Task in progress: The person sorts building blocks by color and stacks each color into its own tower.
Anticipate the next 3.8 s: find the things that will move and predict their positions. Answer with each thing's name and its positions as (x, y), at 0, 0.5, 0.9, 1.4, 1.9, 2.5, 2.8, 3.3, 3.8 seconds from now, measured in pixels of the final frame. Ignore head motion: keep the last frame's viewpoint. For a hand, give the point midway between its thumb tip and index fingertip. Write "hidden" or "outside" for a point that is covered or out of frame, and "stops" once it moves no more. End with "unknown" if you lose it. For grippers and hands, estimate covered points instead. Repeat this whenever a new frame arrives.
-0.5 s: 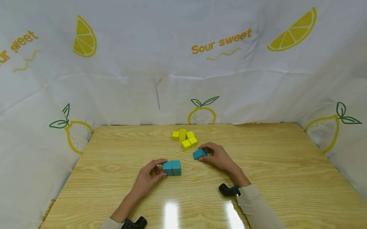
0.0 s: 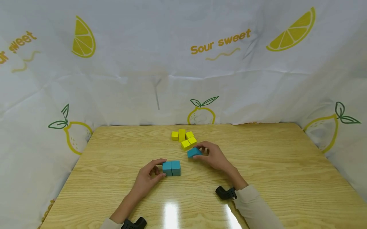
blue triangular block: (194, 153) (184, 152) (178, 157) (171, 162) stops
right hand: (198, 153) (188, 153) (180, 159) (175, 163) stops

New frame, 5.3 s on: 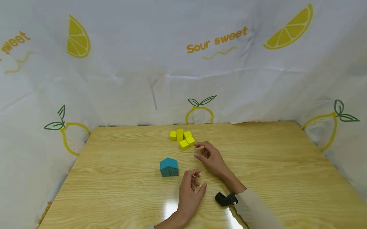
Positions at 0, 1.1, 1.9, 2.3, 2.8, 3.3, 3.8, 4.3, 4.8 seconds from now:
yellow cube: (184, 145) (193, 149) (200, 151) (204, 156) (206, 163) stops
left hand: (209, 179) (205, 164) (202, 152) (206, 157) (208, 164) stops
right hand: (200, 151) (197, 150) (206, 151) (210, 157) (212, 163) (213, 164) (215, 155) (206, 145) (200, 143)

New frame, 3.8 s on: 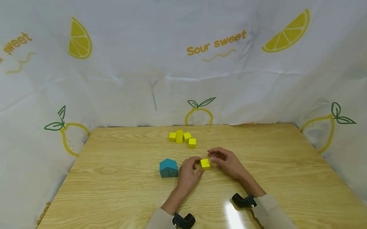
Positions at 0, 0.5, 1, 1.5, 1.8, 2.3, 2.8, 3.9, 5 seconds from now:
yellow cube: (192, 143) (192, 143) (192, 143) (192, 143) (192, 143) (201, 144) (212, 153) (213, 163) (213, 163)
right hand: (214, 156) (205, 146) (199, 144) (198, 143) (198, 143) (208, 145) (219, 153) (218, 163) (218, 164)

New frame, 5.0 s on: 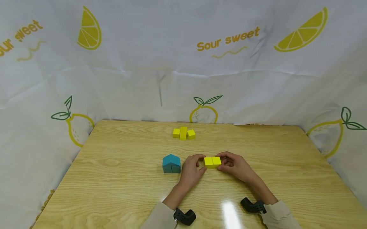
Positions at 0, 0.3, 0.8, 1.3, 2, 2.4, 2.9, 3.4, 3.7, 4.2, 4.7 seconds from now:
right hand: (222, 163) (222, 163) (223, 161) (226, 154) (216, 141) (207, 139) (201, 136) (199, 134) (199, 134) (198, 135) (199, 138)

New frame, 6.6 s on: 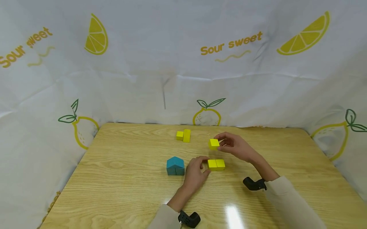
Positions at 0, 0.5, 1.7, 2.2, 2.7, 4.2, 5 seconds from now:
yellow cube: (214, 144) (215, 157) (214, 161) stops
right hand: (221, 145) (223, 157) (221, 162) stops

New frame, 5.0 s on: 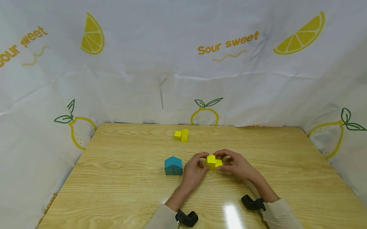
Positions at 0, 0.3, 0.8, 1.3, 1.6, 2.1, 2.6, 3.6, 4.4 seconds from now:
yellow cube: (178, 135) (178, 135) (178, 135) (178, 135) (178, 135) (178, 135) (177, 136) (183, 137) (190, 139)
long yellow block: (185, 135) (185, 135) (185, 135) (185, 135) (185, 135) (185, 135) (185, 135) (191, 136) (197, 135)
right hand: (220, 162) (223, 157) (217, 144) (204, 136) (197, 134) (185, 130) (183, 135) (191, 138) (195, 139)

